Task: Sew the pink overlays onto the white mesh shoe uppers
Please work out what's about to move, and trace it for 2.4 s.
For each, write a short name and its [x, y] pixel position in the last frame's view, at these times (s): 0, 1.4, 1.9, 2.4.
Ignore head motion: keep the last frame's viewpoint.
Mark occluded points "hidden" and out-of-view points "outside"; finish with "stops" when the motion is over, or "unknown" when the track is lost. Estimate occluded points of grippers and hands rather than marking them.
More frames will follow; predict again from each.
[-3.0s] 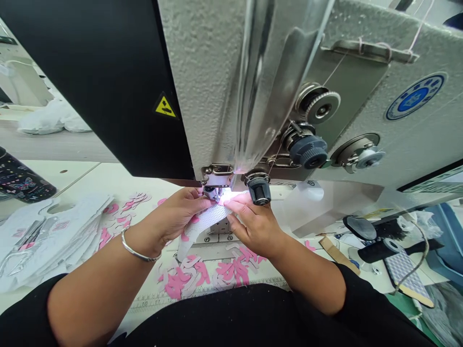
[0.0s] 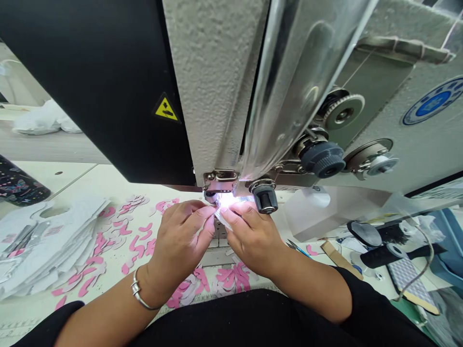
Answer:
white mesh shoe upper with pink overlays: [217, 214] [213, 182] stops

